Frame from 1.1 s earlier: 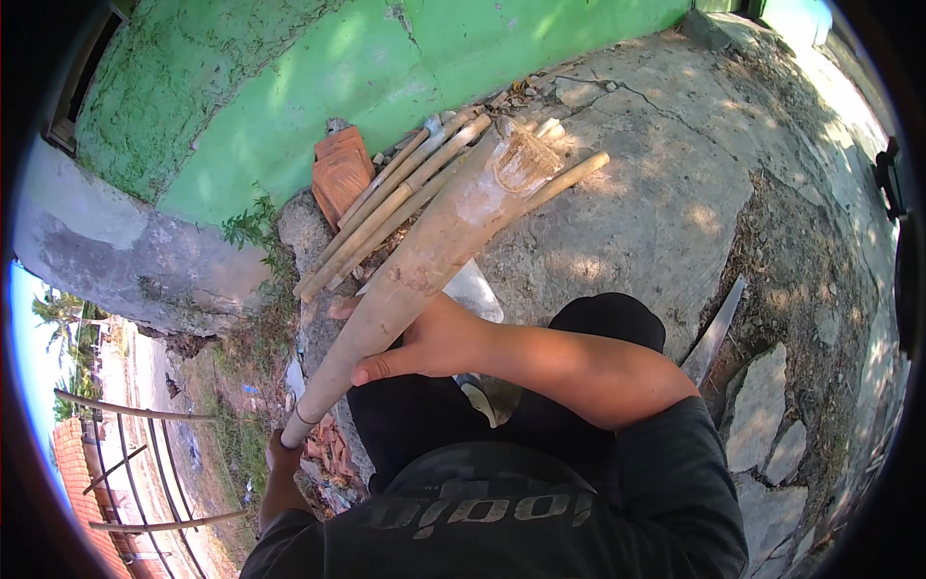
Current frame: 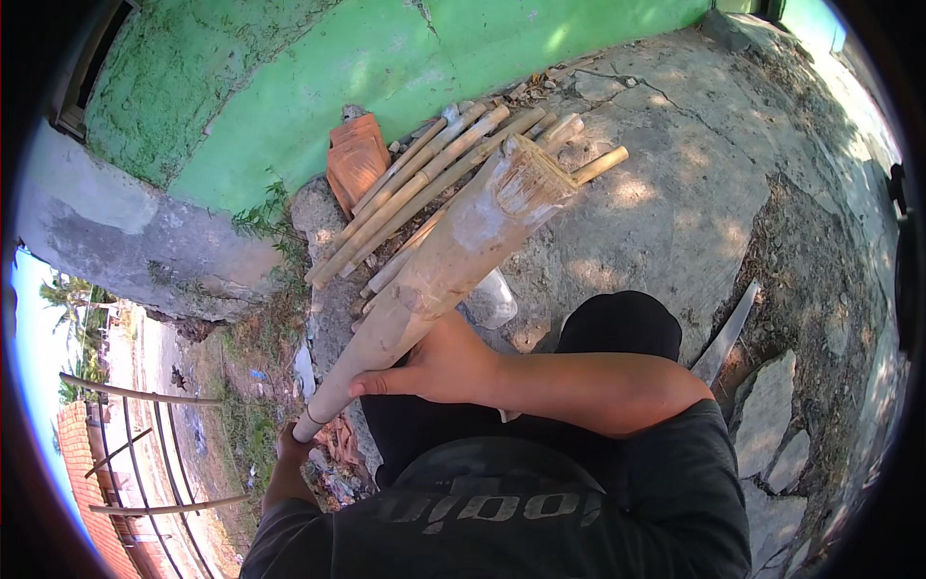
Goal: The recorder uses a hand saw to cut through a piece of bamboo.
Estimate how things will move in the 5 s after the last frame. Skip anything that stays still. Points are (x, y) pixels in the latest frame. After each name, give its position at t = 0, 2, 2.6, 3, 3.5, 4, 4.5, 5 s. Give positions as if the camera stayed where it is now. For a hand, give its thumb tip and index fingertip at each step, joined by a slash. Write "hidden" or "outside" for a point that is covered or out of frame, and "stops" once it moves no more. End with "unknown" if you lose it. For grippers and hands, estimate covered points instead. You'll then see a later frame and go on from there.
thick bamboo pole: (405, 311) (467, 279) (457, 273) (455, 276) (455, 274) (459, 273) (461, 275) (449, 277)
hand saw with wooden handle: (716, 355) (716, 355) (716, 355) (716, 355) (716, 355) (716, 355) (731, 316) (680, 214)
left hand: (316, 440)/(297, 421) (412, 325)/(404, 296) (420, 313)/(408, 273) (426, 310)/(409, 272) (426, 313)/(407, 275) (429, 313)/(418, 275) (430, 309)/(424, 280) (431, 305)/(423, 282)
right hand: (361, 387)/(362, 349) (711, 344)/(715, 347) (688, 390)/(690, 398) (687, 396)/(689, 404) (689, 401)/(690, 409) (695, 406)/(695, 414) (741, 388)/(740, 391) (767, 260)/(761, 264)

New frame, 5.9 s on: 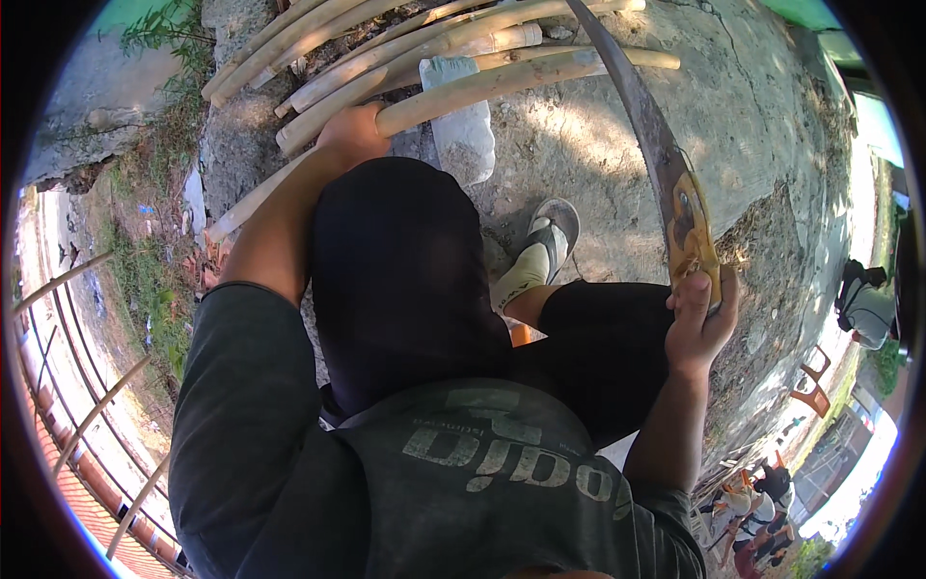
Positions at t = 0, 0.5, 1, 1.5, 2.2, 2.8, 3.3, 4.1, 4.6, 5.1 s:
hand saw with wooden handle: (667, 166) (659, 178) (647, 168) (636, 159) (626, 122) (621, 121) (617, 113) (610, 140) (612, 118) (610, 91)
right hand: (703, 268)/(695, 269) (659, 272)/(655, 285) (662, 259)/(652, 264) (673, 248)/(654, 251) (655, 207)/(641, 221) (637, 207)/(631, 217) (635, 201)/(629, 213) (639, 243)/(630, 251) (634, 211)/(628, 222) (647, 172)/(638, 198)

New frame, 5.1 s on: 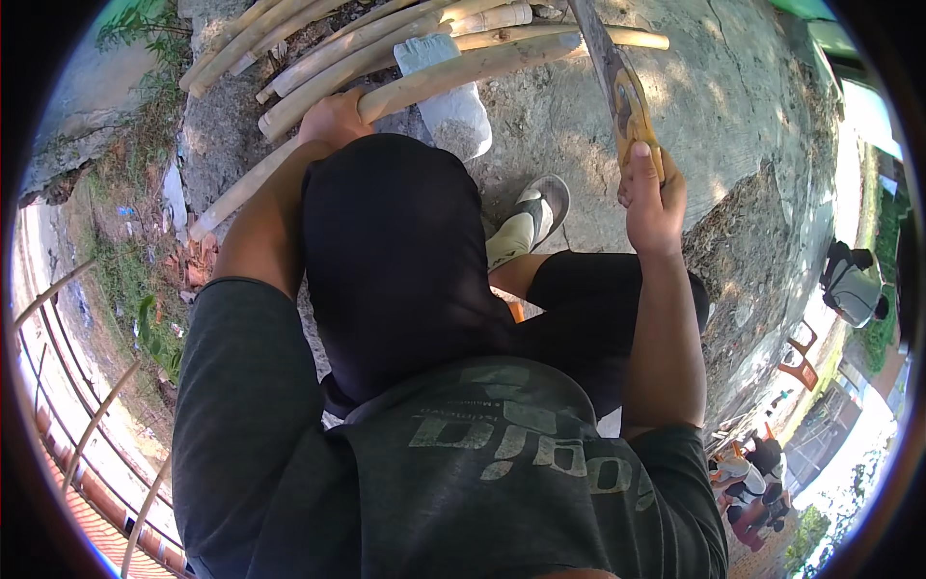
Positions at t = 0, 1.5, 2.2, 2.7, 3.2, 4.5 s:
hand saw with wooden handle: (611, 69) (578, 114) (572, 110) (660, 116) (535, 119) (608, 102)
right hand: (642, 149)/(632, 174) (565, 220)/(589, 227) (575, 210)/(597, 218) (650, 216)/(663, 226) (546, 248)/(574, 255) (596, 203)/(618, 216)

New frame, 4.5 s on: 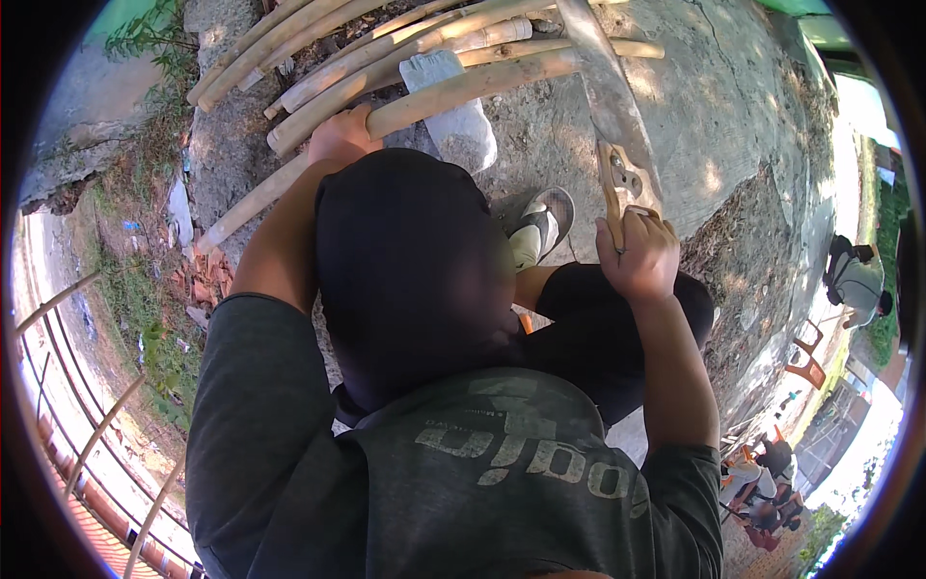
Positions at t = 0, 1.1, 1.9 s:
thick bamboo pole: (405, 111) (406, 110) (378, 81)
hand saw with wooden handle: (615, 116) (622, 104) (760, 263)
left hand: (376, 132)/(368, 112) (376, 130)/(368, 110) (356, 107)/(345, 87)
right hand: (606, 213)/(627, 225) (605, 195)/(623, 207) (743, 288)/(739, 294)

